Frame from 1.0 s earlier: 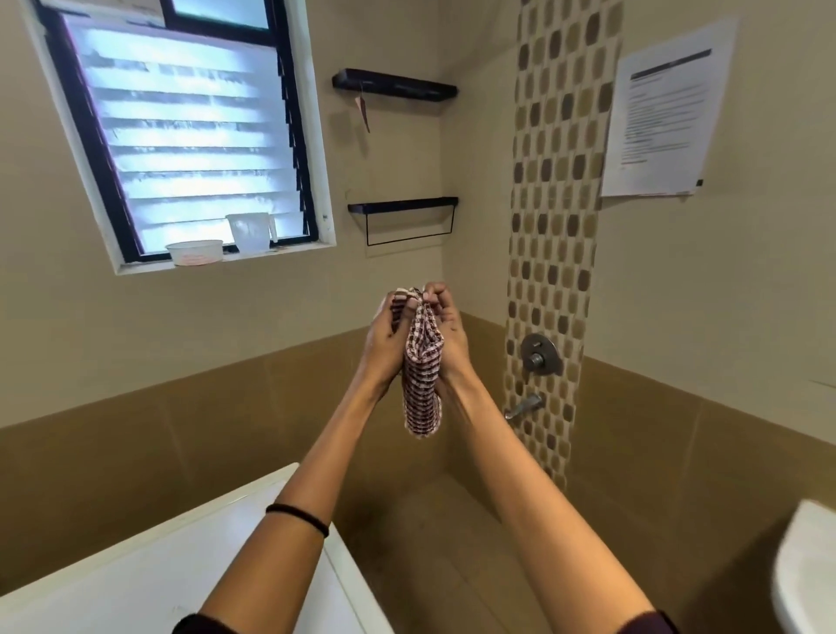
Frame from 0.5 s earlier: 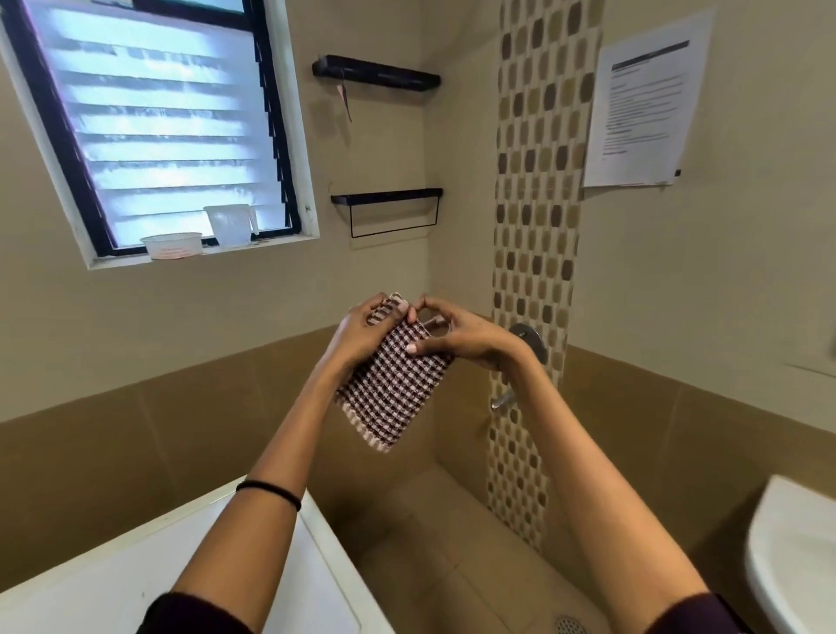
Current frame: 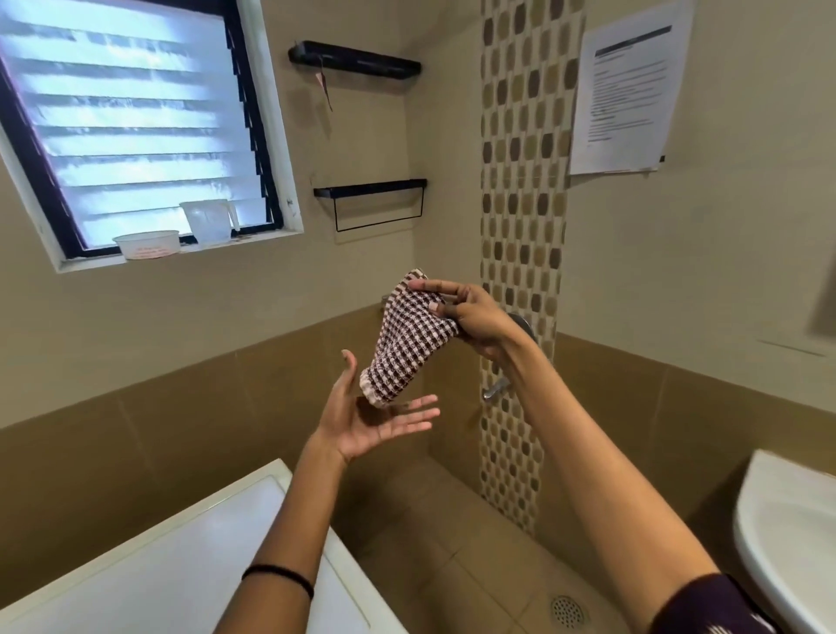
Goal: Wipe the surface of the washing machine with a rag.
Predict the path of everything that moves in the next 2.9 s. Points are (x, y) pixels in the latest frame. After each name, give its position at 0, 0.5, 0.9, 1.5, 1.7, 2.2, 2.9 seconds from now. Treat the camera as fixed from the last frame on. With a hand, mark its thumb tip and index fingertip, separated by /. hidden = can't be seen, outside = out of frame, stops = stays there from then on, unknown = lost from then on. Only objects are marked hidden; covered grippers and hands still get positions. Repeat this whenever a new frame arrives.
maroon and white checkered rag: (409, 339) (433, 293) (431, 267) (372, 211) (371, 194) (355, 167) (349, 187)
left hand: (364, 341)/(417, 374) (408, 298)/(416, 277) (412, 279)/(410, 256) (360, 218)/(357, 204) (359, 201)/(354, 188) (343, 171)/(345, 162) (335, 184)/(330, 185)
right hand: (429, 312)/(408, 289) (454, 293)/(450, 266) (455, 267)/(441, 244) (391, 211)/(382, 199) (387, 192)/(380, 182) (369, 163)/(364, 157) (363, 182)/(357, 181)

